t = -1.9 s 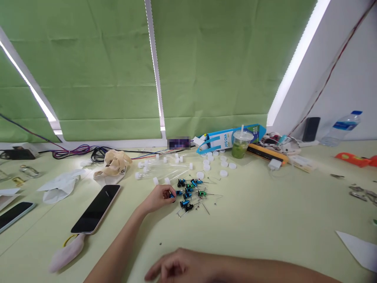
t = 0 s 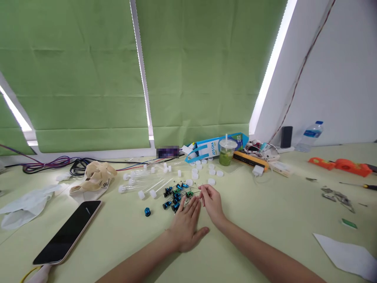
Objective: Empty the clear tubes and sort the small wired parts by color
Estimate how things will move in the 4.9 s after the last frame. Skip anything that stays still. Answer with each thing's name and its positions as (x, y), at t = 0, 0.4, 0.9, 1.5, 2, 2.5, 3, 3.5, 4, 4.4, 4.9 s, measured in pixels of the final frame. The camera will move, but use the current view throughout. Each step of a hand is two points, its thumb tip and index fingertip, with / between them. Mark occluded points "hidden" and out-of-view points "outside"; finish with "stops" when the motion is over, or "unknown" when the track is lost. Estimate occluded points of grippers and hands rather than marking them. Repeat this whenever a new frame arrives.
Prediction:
thin silver metal tool: (199, 193) hidden hidden hidden hidden (178, 192) (179, 193) (179, 196) (180, 196) (183, 203) (180, 198)
black wired part: hidden hidden hidden hidden (169, 189) (172, 191) (174, 192) stops
green wired part: (190, 194) (190, 194) (184, 187) (178, 180) (179, 177) (180, 174) stops
left hand: (208, 230)/(206, 203) (190, 216)/(192, 195) (179, 196)/(183, 186) (177, 192)/(177, 189) (174, 188)/(174, 192) (173, 187)/(175, 192) (177, 195)/(173, 194) (178, 197)/(174, 196) (177, 198)/(176, 196) (177, 197)/(177, 196) (178, 196)/(180, 194)
right hand: (202, 186)/(199, 191) (194, 192)/(192, 195) (180, 184)/(176, 182) (185, 177)/(183, 179) (186, 185)/(180, 184) (179, 193)/(175, 195) (180, 195)/(179, 200) (180, 198)/(182, 201) (179, 198)/(181, 204) (177, 202)/(183, 202) (178, 202)/(183, 201)

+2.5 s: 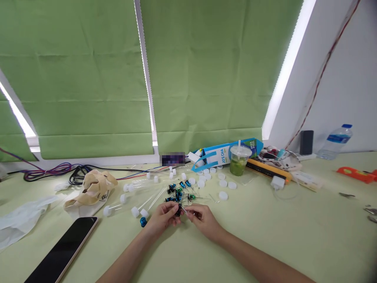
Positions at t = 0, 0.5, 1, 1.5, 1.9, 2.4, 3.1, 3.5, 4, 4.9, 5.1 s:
thin silver metal tool: (185, 211) (186, 213) (187, 216) (188, 216) (191, 226) (188, 218) (193, 212) (189, 214) (185, 212) (189, 213) (190, 211)
blue wired part: hidden hidden hidden hidden hidden hidden hidden (177, 206) (179, 208) (181, 212) (183, 213)
left hand: (179, 206)/(181, 211) (183, 215)/(179, 212) (185, 218)/(180, 215) (184, 218)/(183, 215) (185, 218)/(184, 215) (185, 216)/(187, 212) (169, 215)/(176, 209) (177, 208)/(178, 207) (178, 206)/(182, 208) (183, 213)/(186, 209) (184, 215)/(188, 210)
right hand: (187, 212)/(182, 214) (188, 215)/(186, 221) (188, 219)/(189, 223) (186, 220)/(189, 226) (184, 225)/(191, 224) (185, 224)/(191, 222) (188, 212)/(187, 213) (186, 215)/(186, 217) (186, 214)/(187, 221) (188, 217)/(190, 219) (186, 217)/(194, 218)

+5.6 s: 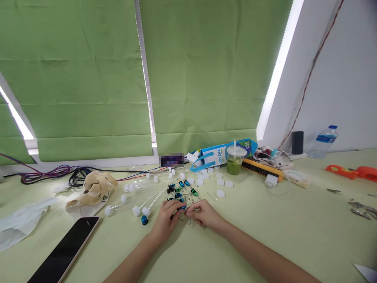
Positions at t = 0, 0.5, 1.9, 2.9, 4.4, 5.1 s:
blue wired part: (182, 208) (183, 210) (179, 229) stops
left hand: (182, 210)/(186, 205) (183, 212)/(188, 208) (178, 205)/(181, 199) (180, 207)/(179, 204) (181, 213)/(184, 207) (181, 211)/(182, 208)
right hand: (186, 213)/(188, 217) (187, 214)/(188, 216) (188, 210)/(186, 208) (187, 211)/(190, 218) (187, 210)/(189, 217) (190, 213)/(186, 216)

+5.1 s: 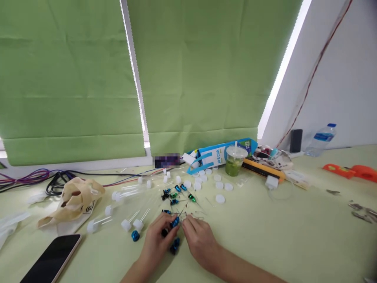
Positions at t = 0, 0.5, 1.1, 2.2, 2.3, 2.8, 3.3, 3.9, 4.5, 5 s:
blue wired part: (175, 222) (178, 224) (181, 217) (179, 222) stops
left hand: (177, 229)/(178, 224) (177, 230)/(182, 221) (179, 223)/(185, 213) (178, 226)/(183, 218) (179, 226)/(183, 218) (178, 227)/(184, 219) (178, 227)/(183, 218) stops
right hand: (187, 229)/(182, 233) (181, 225)/(186, 230) (185, 227)/(184, 230) (184, 229)/(188, 231) (184, 229)/(188, 230) (185, 234)/(190, 232) (185, 230)/(187, 230) (186, 227)/(186, 230) (185, 230)/(186, 229) (186, 224)/(185, 223)

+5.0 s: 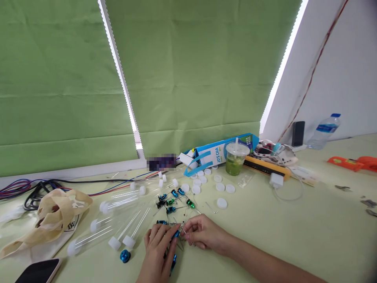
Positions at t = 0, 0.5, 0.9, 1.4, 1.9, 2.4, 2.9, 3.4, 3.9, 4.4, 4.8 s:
thin silver metal tool: (184, 232) (186, 227) (188, 227) (188, 223) (187, 228) (181, 231) (183, 231) (183, 231) (186, 239) (185, 231) (185, 239)
blue wired part: (161, 222) (161, 222) (161, 222) (161, 222) (162, 221) (172, 230) (174, 230) (175, 232) (178, 232) (178, 227) (180, 229)
left hand: (176, 241)/(181, 226) (174, 238)/(179, 225) (171, 234)/(176, 226) (163, 223)/(169, 211) (162, 224)/(163, 222) (177, 230)/(171, 228) (179, 230)/(172, 230) (179, 232)/(174, 234) (177, 233)/(178, 235) (176, 232)/(181, 228) (174, 234)/(181, 229)
right hand: (184, 238)/(183, 235) (185, 231)/(180, 221) (184, 227)/(179, 224) (185, 222)/(184, 230) (185, 223)/(185, 234) (182, 229)/(181, 239) (183, 230)/(183, 240) (184, 232)/(185, 243) (181, 246)/(190, 247) (185, 233)/(185, 241) (183, 241)/(186, 242)

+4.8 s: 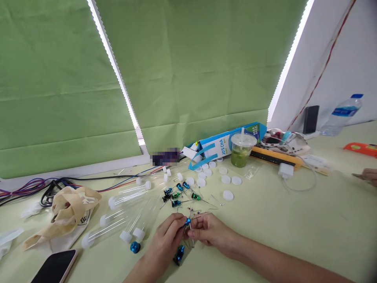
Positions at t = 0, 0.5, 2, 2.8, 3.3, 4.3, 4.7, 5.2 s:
thin silver metal tool: (191, 233) (191, 231) (191, 227) (189, 224) (188, 227) (190, 230) (191, 229) (191, 226)
blue wired part: (186, 222) (185, 222) (177, 223) (178, 229) hidden hidden hidden hidden
blue wired part: (176, 204) (176, 204) (176, 204) (176, 213) (180, 221) (187, 220) stops
left hand: (180, 228)/(187, 222) (181, 227)/(187, 221) (174, 222)/(183, 213) (174, 215)/(178, 213) (180, 221)/(180, 220) (183, 226)/(186, 228) stops
right hand: (189, 235)/(193, 235) (190, 235)/(192, 235) (190, 227)/(187, 215) (189, 229)/(188, 230) (191, 228)/(189, 230) (188, 233)/(195, 233) stops

